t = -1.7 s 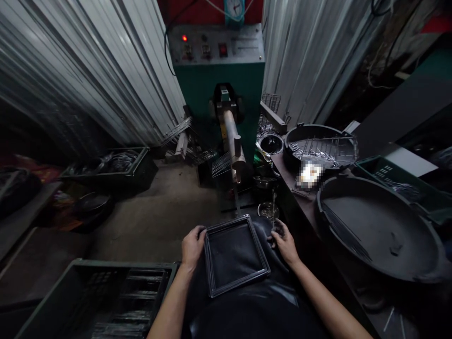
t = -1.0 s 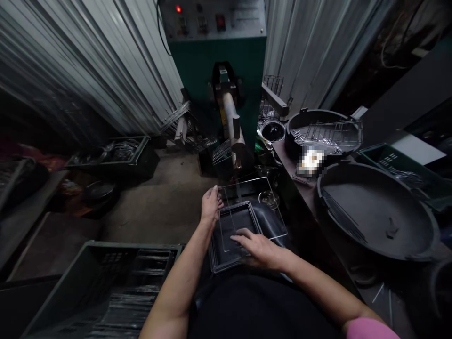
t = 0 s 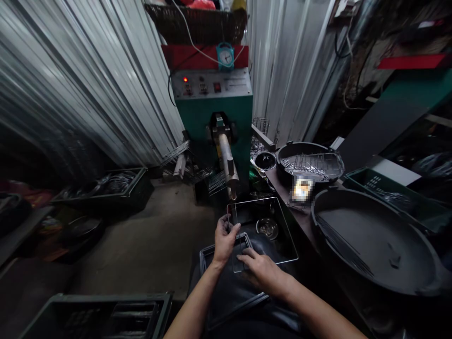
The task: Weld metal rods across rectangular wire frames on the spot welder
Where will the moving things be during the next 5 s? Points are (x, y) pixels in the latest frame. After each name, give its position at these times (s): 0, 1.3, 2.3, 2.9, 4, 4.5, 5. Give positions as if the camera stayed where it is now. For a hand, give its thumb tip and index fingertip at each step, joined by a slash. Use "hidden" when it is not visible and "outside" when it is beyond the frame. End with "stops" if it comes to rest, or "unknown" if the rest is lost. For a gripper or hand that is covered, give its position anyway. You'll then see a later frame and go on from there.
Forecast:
rectangular wire frame: (261, 234) (255, 221) (239, 179) (243, 231) hidden hidden (229, 259)
thin metal rod: (237, 235) (234, 222) (225, 183) (222, 234) hidden hidden hidden
bundle of thin metal rods: hidden hidden hidden hidden (345, 245) (363, 239) (291, 245)
left hand: (238, 224)/(231, 215) (237, 217)/(236, 221) (227, 178)/(224, 181) (223, 221)/(221, 223) unknown
right hand: (244, 274)/(236, 258) (242, 259)/(235, 239) (245, 194)/(245, 192) (256, 259)/(253, 252) (335, 236)/(336, 234) (368, 229)/(361, 225) (290, 245)/(282, 243)

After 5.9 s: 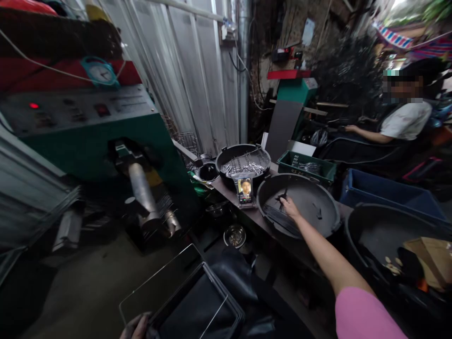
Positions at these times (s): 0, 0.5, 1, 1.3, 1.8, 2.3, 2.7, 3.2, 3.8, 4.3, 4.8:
rectangular wire frame: hidden hidden hidden (170, 290) (177, 277) (183, 272) (182, 271) (180, 268) (181, 267) (167, 231) (161, 218)
bundle of thin metal rods: (282, 201) (289, 197) (255, 229) (222, 265) (179, 324) (186, 318) (185, 314) (187, 308) (193, 305) (191, 236) (187, 219)
right hand: (280, 198)/(278, 197) (285, 196)/(285, 198) (256, 220)/(253, 218) (213, 271)/(209, 266) (199, 322)/(177, 301) (203, 316)/(184, 298) (201, 312)/(184, 293) (200, 306)/(185, 292) (201, 314)/(183, 287) (194, 239)/(197, 236) (183, 222)/(187, 219)

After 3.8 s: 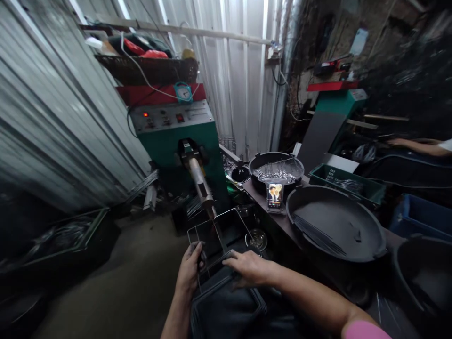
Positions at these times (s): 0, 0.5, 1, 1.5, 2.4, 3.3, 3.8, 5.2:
rectangular wire frame: (222, 245) (212, 214) (208, 204) (204, 207) (204, 241) (193, 281) (205, 272) (204, 260)
bundle of thin metal rods: (230, 278) (230, 223) (227, 209) (252, 223) (262, 233) (257, 248) (240, 255) (228, 279)
left hand: (203, 243)/(203, 244) (193, 211)/(193, 214) (190, 202)/(190, 206) (189, 205)/(187, 210) (189, 235)/(187, 236) (172, 278)/(170, 277) (183, 263)/(184, 263) (181, 256)/(183, 257)
right hand: (235, 287)/(223, 262) (232, 226)/(235, 224) (224, 210)/(228, 209) (246, 226)/(249, 223) (257, 236)/(255, 234) (254, 250)/(251, 244) (246, 282)/(236, 261) (239, 281)/(226, 268)

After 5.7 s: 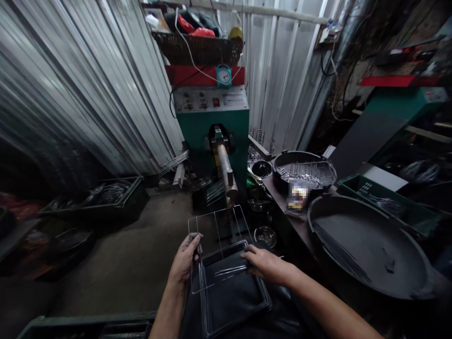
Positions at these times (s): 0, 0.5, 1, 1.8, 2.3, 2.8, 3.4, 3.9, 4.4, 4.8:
rectangular wire frame: (220, 246) (221, 220) (216, 202) (212, 196) (224, 199) hidden hidden hidden hidden hidden
bundle of thin metal rods: (240, 268) (260, 213) (241, 195) (238, 190) (253, 218) (265, 242) (274, 231) (253, 244) stops
left hand: (200, 236)/(201, 237) (203, 212)/(202, 213) (201, 194)/(200, 196) (199, 190)/(197, 193) (208, 210)/(207, 211) (227, 262)/(227, 250) (205, 265)/(201, 262) (202, 266)/(204, 266) stops
right hand: (251, 272)/(241, 258) (251, 215)/(251, 210) (231, 198)/(233, 198) (228, 192)/(231, 194) (251, 216)/(251, 214) (262, 234)/(263, 234) (268, 233)/(266, 230) (256, 252)/(252, 249) (258, 255)/(252, 245) (259, 253)/(254, 245)

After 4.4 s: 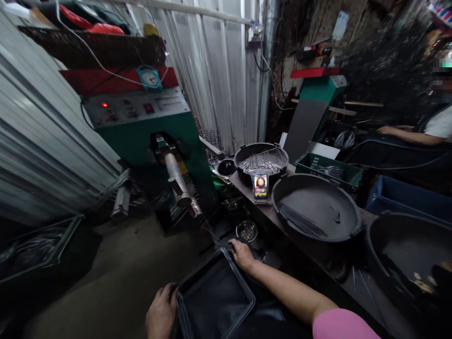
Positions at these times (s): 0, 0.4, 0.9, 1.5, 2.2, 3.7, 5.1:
rectangular wire frame: hidden hidden (213, 300) (215, 294) (224, 246) (224, 231) (200, 195)
bundle of thin metal rods: (226, 245) (227, 242) (242, 236) (227, 248) (211, 300) (205, 278) (211, 205)
left hand: (175, 289)/(178, 286) (176, 290)/(179, 285) (177, 289)/(178, 286) (188, 259)/(189, 261) (189, 229)/(191, 234) (199, 226)/(196, 225) (186, 200)/(184, 202)
right hand: (234, 252)/(226, 244) (235, 250)/(228, 244) (239, 239)/(235, 236) (233, 258)/(224, 248) (221, 298)/(204, 278) (219, 277)/(205, 264) (210, 208)/(212, 207)

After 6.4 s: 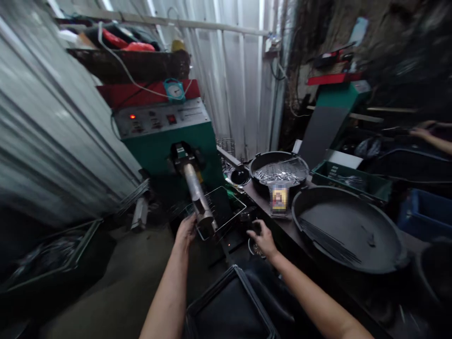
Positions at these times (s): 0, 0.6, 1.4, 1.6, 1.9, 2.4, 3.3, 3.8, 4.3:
rectangular wire frame: (216, 211) (213, 249) (219, 270) (220, 274) (222, 273) (223, 270) (211, 240) (206, 219) (197, 226)
bundle of thin metal rods: (256, 229) (270, 246) (225, 283) (228, 321) (228, 321) (230, 315) (231, 252) (228, 223) (263, 238)
left hand: (203, 212)/(201, 214) (195, 245)/(192, 245) (199, 266)/(197, 267) (198, 270)/(197, 271) (198, 272)/(199, 272) (201, 270)/(200, 270) (191, 237)/(191, 240) (185, 218)/(184, 221) (182, 225)/(180, 228)
right hand: (248, 233)/(251, 227) (266, 242)/(264, 239) (247, 301)/(233, 275) (246, 326)/(225, 294) (244, 320)/(225, 297) (242, 317)/(227, 294) (236, 257)/(234, 251) (225, 225)/(227, 224) (257, 245)/(260, 242)

